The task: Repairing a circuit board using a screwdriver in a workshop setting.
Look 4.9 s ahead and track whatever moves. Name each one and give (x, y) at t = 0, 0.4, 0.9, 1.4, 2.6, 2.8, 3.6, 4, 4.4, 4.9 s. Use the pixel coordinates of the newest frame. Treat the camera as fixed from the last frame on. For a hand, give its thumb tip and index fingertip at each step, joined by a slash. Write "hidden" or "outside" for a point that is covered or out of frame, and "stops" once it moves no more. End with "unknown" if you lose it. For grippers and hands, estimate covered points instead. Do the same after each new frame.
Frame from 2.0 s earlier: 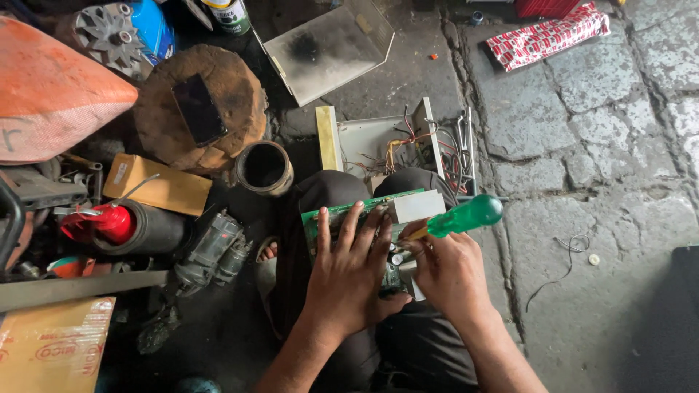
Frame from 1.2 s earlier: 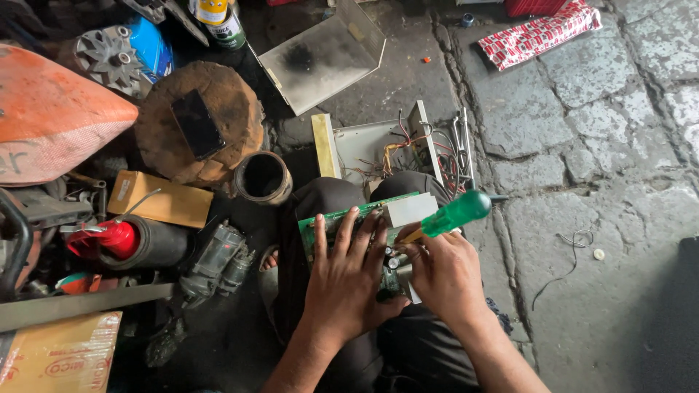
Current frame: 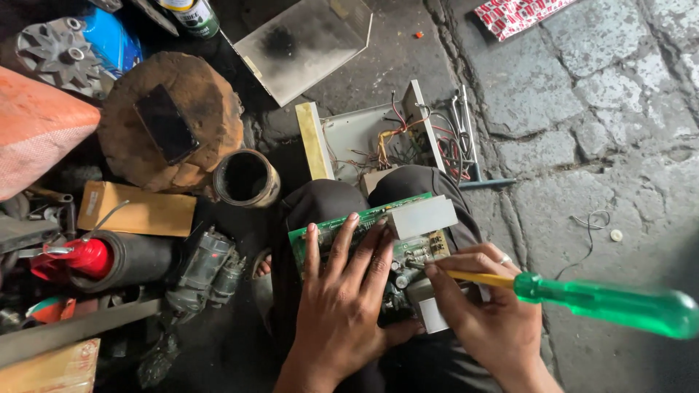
green circuit board with heatsinks: (377, 269) (379, 270) (383, 286) (389, 254) (347, 241) (343, 241) (341, 247) stops
green-handled screwdriver with yellow shaft: (522, 285) (527, 296) (552, 312) (540, 338) (494, 379) (491, 369) (493, 368) (487, 359) (493, 363) (493, 365)
left hand: (423, 328)/(387, 235) (428, 328)/(390, 231) (367, 316)/(348, 275) (322, 236)/(297, 187) (391, 338)/(377, 249) (391, 337)/(377, 249) (380, 326)/(368, 278) (380, 327)/(371, 287) stops
right hand: (435, 272)/(438, 266) (440, 277)/(443, 271) (450, 283)/(453, 282) (444, 316)/(444, 315) (444, 315)/(446, 308) (438, 311)/(441, 304) (440, 306)/(439, 300) (433, 305)/(434, 295) stops

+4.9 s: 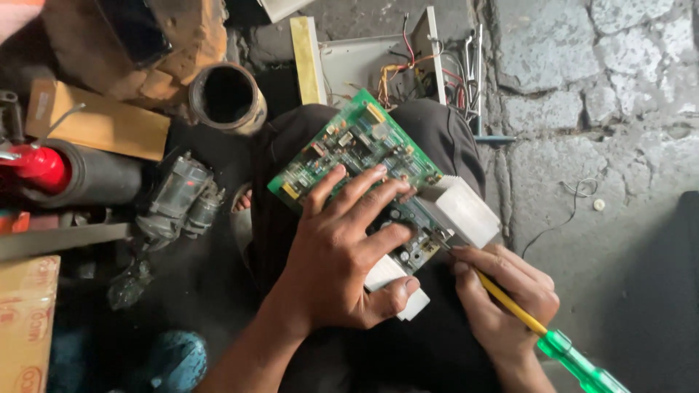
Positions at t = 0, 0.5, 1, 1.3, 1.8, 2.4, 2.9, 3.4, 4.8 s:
green circuit board with heatsinks: (371, 188) (372, 185) (375, 183) (375, 183) (377, 186) (382, 182) (319, 173) (359, 208) (368, 196)
green-handled screwdriver with yellow shaft: (532, 324) (526, 319) (531, 318) (527, 317) (528, 320) (540, 327) hidden hidden (516, 339)
left hand: (417, 280)/(401, 236) (418, 283)/(405, 236) (419, 281)/(405, 236) (421, 282)/(405, 234) (423, 284)/(408, 235) (427, 276)/(413, 228) (407, 230)/(409, 191) (394, 262)/(392, 223) (393, 276)/(389, 267)
right hand: (466, 262)/(462, 247) (462, 259)/(463, 241) (470, 258)/(466, 242) (465, 258)/(464, 243) (463, 259)/(462, 243) (466, 254)/(465, 236) (437, 248)/(440, 240) unknown

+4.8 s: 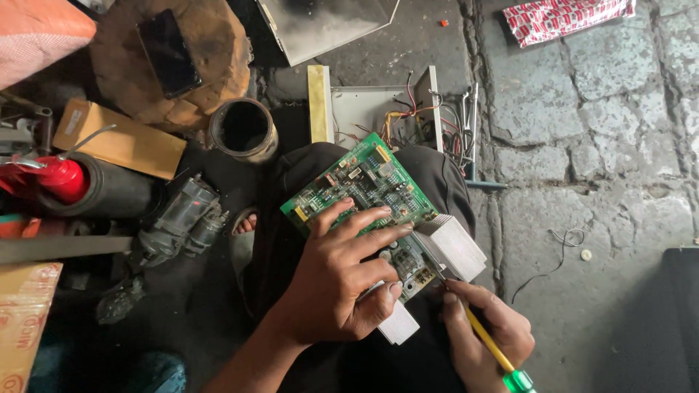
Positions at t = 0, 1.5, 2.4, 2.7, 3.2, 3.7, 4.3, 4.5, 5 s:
green circuit board with heatsinks: (377, 218) (382, 217) (385, 207) (385, 207) (385, 205) (436, 207) (455, 205) (458, 201) (459, 199)
green-handled screwdriver with yellow shaft: (500, 360) (514, 373) (427, 376) (444, 341) (497, 370) (506, 369) (505, 375) stops
left hand: (395, 289)/(390, 282) (395, 284)/(387, 285) (425, 369)/(410, 352) (414, 339)/(392, 311) (418, 345)/(407, 252) (457, 263)/(432, 172) (466, 245)/(434, 151) (471, 235)/(435, 141) (466, 214)/(429, 127)
right hand: (456, 295)/(455, 281) (467, 306)/(469, 298) (435, 384)/(436, 376) (458, 371)/(452, 356) (464, 320)/(466, 312) (495, 344)/(498, 327) (487, 332)/(492, 317) (486, 332)/(489, 316) (484, 332)/(487, 314)

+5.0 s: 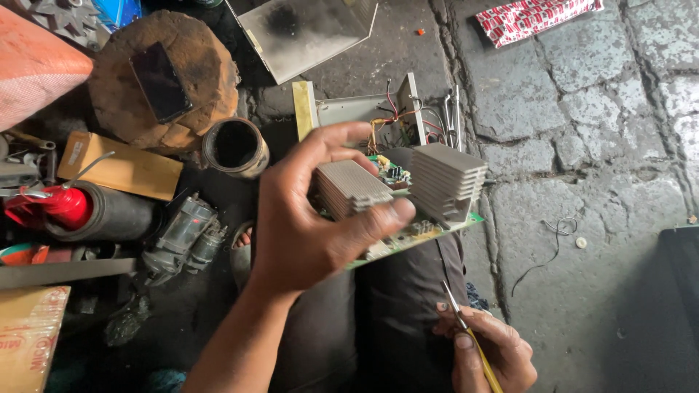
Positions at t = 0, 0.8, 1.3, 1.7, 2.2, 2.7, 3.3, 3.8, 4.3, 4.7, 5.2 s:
green circuit board with heatsinks: (399, 196) (294, 199) (338, 222) (386, 217) (387, 218) (346, 224) (343, 216) (337, 211) (333, 205) (334, 206) (340, 207)
green-handled screwdriver with yellow shaft: (489, 373) (492, 372) (491, 373) (488, 371) (487, 371) (470, 379) (441, 383) (431, 362) (455, 340) (445, 329) (473, 353)
left hand: (401, 210)/(370, 134) (183, 173)/(247, 151) (267, 223)/(297, 176) (378, 228)/(367, 176) (378, 230)/(366, 179) (369, 316)/(361, 245) (366, 317)/(361, 250) (361, 322)/(356, 245) (362, 319)/(354, 242) stops
right hand: (468, 329)/(469, 311) (470, 328)/(469, 312) (470, 325)/(470, 311) (465, 324)/(466, 309) (463, 322)/(464, 306) (453, 337)/(453, 316) (405, 333)/(391, 314) (397, 311)/(380, 290) (392, 296)/(401, 284) (389, 297)/(398, 284) unknown

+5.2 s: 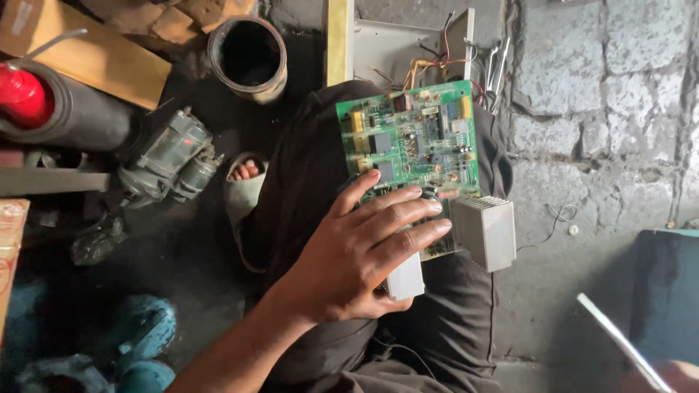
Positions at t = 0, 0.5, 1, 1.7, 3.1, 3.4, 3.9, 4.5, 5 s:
green circuit board with heatsinks: (415, 175) (421, 175) (577, 253) (608, 288) (569, 210) (443, 185) (437, 183) (438, 179) (451, 183)
green-handled screwdriver with yellow shaft: (529, 362) (531, 376) (605, 352) (606, 335) (642, 385) (541, 377) (483, 386) (471, 390) (481, 389)
left hand: (415, 308)/(447, 224) (418, 297)/(447, 228) (582, 295)/(542, 177) (611, 286)/(574, 225) outside/(574, 308) (439, 307)/(445, 272) (412, 289)/(453, 222) (404, 287)/(449, 220) (415, 281)/(446, 237)

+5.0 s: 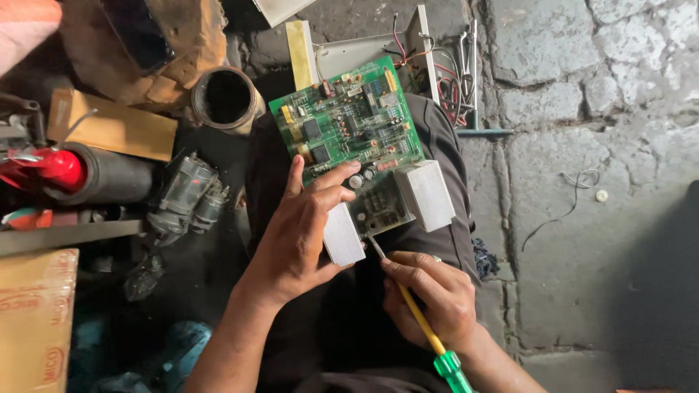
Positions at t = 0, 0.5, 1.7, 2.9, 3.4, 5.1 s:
green circuit board with heatsinks: (356, 151) (355, 150) (359, 150) (367, 151) (369, 149) (382, 168)
green-handled screwdriver with yellow shaft: (433, 338) (457, 322) (445, 316) (445, 318) (443, 313) (413, 316)
left hand: (361, 248)/(342, 194) (359, 249)/(346, 174) (350, 164)/(370, 167) (350, 165)/(366, 177) (351, 167)/(371, 175) (288, 196)/(313, 127)
right hand: (392, 277)/(388, 264) (402, 271)/(392, 257) (394, 265)/(386, 246) (399, 258)/(392, 242) (398, 258)/(393, 240) (441, 329)/(435, 322)

